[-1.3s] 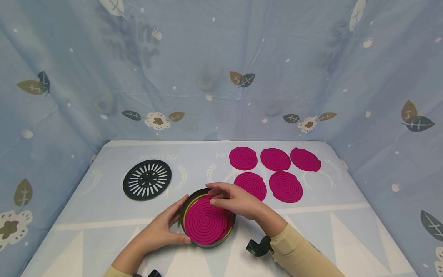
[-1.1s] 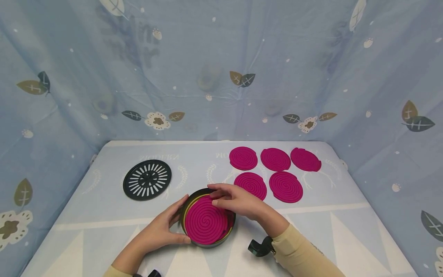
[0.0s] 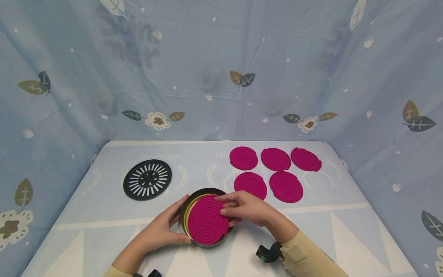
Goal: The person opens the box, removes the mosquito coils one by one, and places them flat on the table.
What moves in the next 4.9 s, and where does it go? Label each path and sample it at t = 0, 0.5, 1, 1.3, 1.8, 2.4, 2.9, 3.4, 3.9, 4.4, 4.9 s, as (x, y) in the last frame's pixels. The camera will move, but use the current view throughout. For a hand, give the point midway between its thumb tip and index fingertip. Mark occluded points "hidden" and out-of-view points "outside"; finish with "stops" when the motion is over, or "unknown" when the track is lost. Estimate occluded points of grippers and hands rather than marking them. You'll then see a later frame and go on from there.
magenta mosquito coil: (208, 221) (210, 219) (219, 207) (232, 198) (251, 190) (271, 187) (283, 186) (294, 183) (304, 182) (314, 181) (322, 184)
right hand: (216, 208) (218, 207) (231, 197) (244, 190) (264, 184) (286, 183) (299, 184) (310, 183) (319, 184) (329, 184) (338, 186)

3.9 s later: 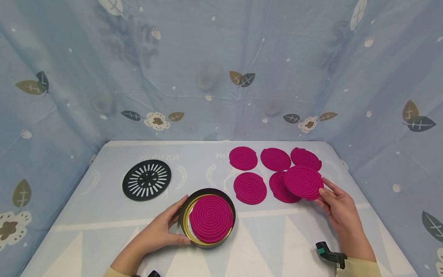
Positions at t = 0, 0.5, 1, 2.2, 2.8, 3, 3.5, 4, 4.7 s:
magenta mosquito coil: (304, 182) (314, 182) (322, 184) (320, 187) stops
right hand: (319, 184) (329, 184) (338, 187) (341, 194) (344, 195) (343, 195) (342, 195) (335, 188) (301, 180)

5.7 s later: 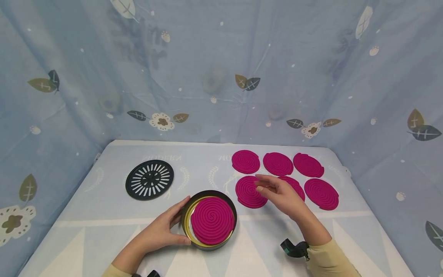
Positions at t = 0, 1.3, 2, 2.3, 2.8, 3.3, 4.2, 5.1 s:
right hand: (254, 184) (217, 199) (203, 205) (202, 205) (202, 206) (205, 202) (213, 203) (217, 210)

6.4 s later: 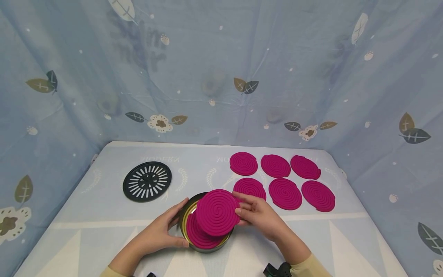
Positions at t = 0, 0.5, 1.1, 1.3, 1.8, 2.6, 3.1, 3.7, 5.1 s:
magenta mosquito coil: (218, 212) (233, 211) (248, 212) (254, 213) (262, 213) (263, 228) (261, 231) (261, 233) (258, 235)
right hand: (231, 202) (246, 203) (263, 205) (269, 206) (278, 208) (275, 218) (272, 221) (274, 222) (277, 222)

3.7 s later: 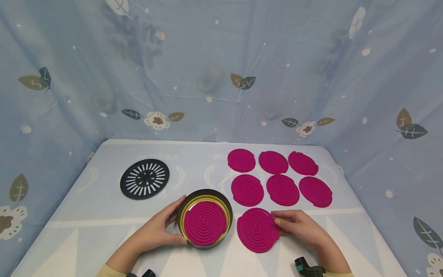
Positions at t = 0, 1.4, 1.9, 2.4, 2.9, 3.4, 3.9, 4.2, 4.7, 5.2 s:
right hand: (271, 218) (274, 218) (275, 217) (270, 201) (254, 192) (235, 192) (215, 197) (206, 202) (199, 206) (201, 205)

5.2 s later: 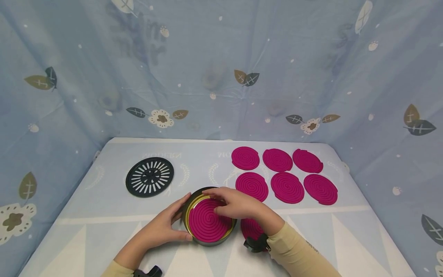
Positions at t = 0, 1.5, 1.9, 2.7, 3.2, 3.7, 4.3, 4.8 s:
magenta mosquito coil: (210, 221) (211, 220) (211, 220) (215, 206) (228, 203) (247, 201) (265, 205) (277, 210)
right hand: (206, 202) (216, 204) (216, 206) (225, 194) (240, 192) (259, 193) (280, 198) (291, 204)

